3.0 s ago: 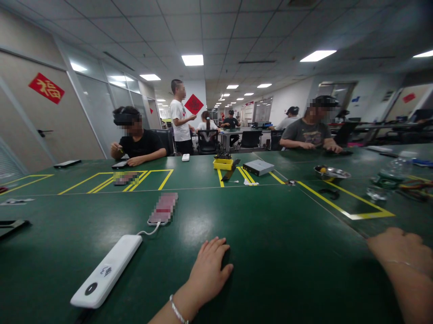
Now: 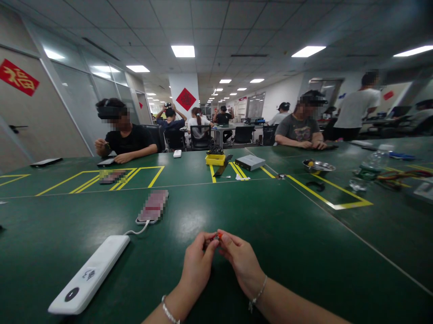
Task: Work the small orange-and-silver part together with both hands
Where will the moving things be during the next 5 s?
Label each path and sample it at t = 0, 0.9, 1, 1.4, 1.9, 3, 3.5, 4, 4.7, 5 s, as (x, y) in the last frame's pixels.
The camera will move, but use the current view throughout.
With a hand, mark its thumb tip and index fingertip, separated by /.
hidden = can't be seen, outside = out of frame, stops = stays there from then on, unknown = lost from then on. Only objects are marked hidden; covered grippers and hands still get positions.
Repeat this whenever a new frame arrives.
small orange plastic part: (221, 234) (219, 236) (219, 238) (259, 212) (343, 221) (367, 239) stops
small silver metal part: (216, 237) (216, 239) (216, 242) (258, 214) hidden (370, 240) hidden hidden (215, 244) (202, 233)
left hand: (217, 241)/(218, 238) (216, 244)/(218, 243) (219, 246)/(218, 245) (206, 235)/(210, 235) (208, 236)/(212, 243) (215, 255)/(218, 235) (216, 256)/(219, 238) (217, 256)/(220, 240) (217, 246)/(219, 241) (203, 233)/(205, 226)
right hand: (223, 235)/(217, 233) (224, 237)/(215, 234) (221, 239)/(216, 235) (259, 210)/(259, 212) (338, 219)/(346, 224) (234, 244)/(227, 235) unknown

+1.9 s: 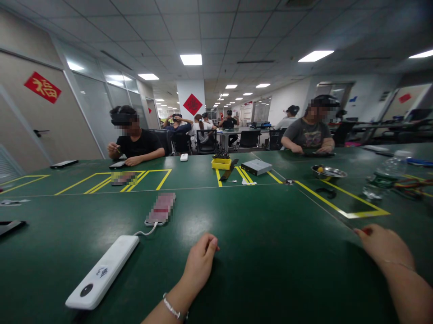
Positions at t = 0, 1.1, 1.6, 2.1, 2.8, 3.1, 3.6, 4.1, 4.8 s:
small orange plastic part: (357, 231) (382, 251) (382, 251) (382, 251) (382, 251) (382, 251) (315, 243) (232, 234) (226, 237)
small silver metal part: hidden (387, 252) hidden hidden (223, 248) (210, 236) (211, 238) (213, 238) (223, 241)
left hand: (215, 240)/(218, 248) (221, 260)/(224, 240) (222, 261)/(225, 243) (223, 261)/(226, 245) (223, 251)/(226, 246) (209, 237)/(212, 230) (212, 239)/(213, 229) (214, 241)/(215, 234) (220, 247)/(221, 240)
right hand: (351, 228)/(359, 235) (240, 250)/(233, 240) unknown

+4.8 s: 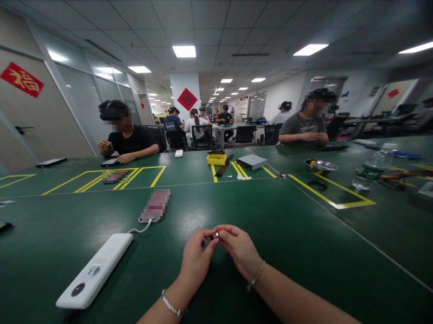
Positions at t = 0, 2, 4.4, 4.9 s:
small orange plastic part: (218, 230) hidden (375, 240) hidden
left hand: (216, 240)/(216, 234) (211, 239)/(212, 233) (223, 252)/(223, 244) (208, 229)/(212, 238)
right hand: (220, 232)/(218, 230) (338, 214)/(350, 215) (221, 240)/(221, 240) (332, 219)/(337, 216)

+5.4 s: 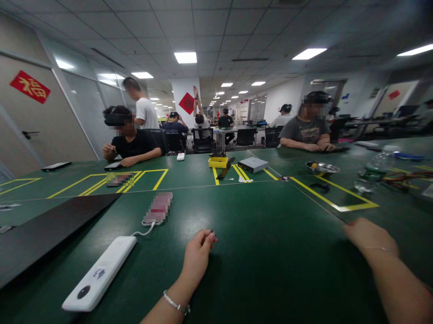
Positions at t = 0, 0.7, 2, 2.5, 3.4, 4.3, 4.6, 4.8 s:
small orange plastic part: hidden (224, 234) (219, 233) (220, 234) hidden (385, 246) stops
small silver metal part: (212, 232) (214, 235) (215, 238) (218, 239) hidden (382, 248) stops
left hand: (213, 234)/(216, 237) (215, 238)/(216, 233) (217, 241)/(217, 240) (218, 242)/(219, 241) (217, 247)/(218, 235) (217, 253)/(221, 235) (219, 257)/(221, 234) (219, 257)/(221, 236)

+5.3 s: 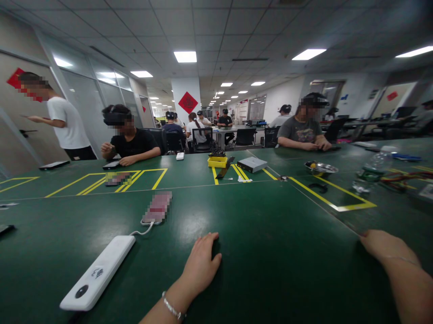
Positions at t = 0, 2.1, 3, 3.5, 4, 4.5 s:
left hand: (218, 255)/(219, 235) (212, 234)/(212, 232) (214, 237)/(213, 233) (216, 244)/(215, 241) (217, 242)/(213, 238) (214, 240)/(210, 240)

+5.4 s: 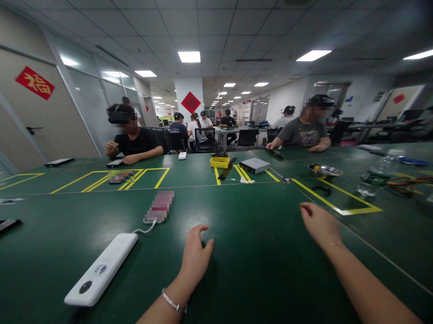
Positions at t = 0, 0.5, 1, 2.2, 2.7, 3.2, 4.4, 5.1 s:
small silver metal part: hidden hidden (399, 257) hidden hidden hidden (211, 234) (215, 235)
left hand: (209, 241)/(208, 229) (212, 244)/(212, 236) (214, 246)/(216, 239) (223, 262)/(227, 245) (223, 261)/(227, 245) (224, 256)/(227, 243) (213, 234)/(212, 232) (216, 236)/(217, 233)

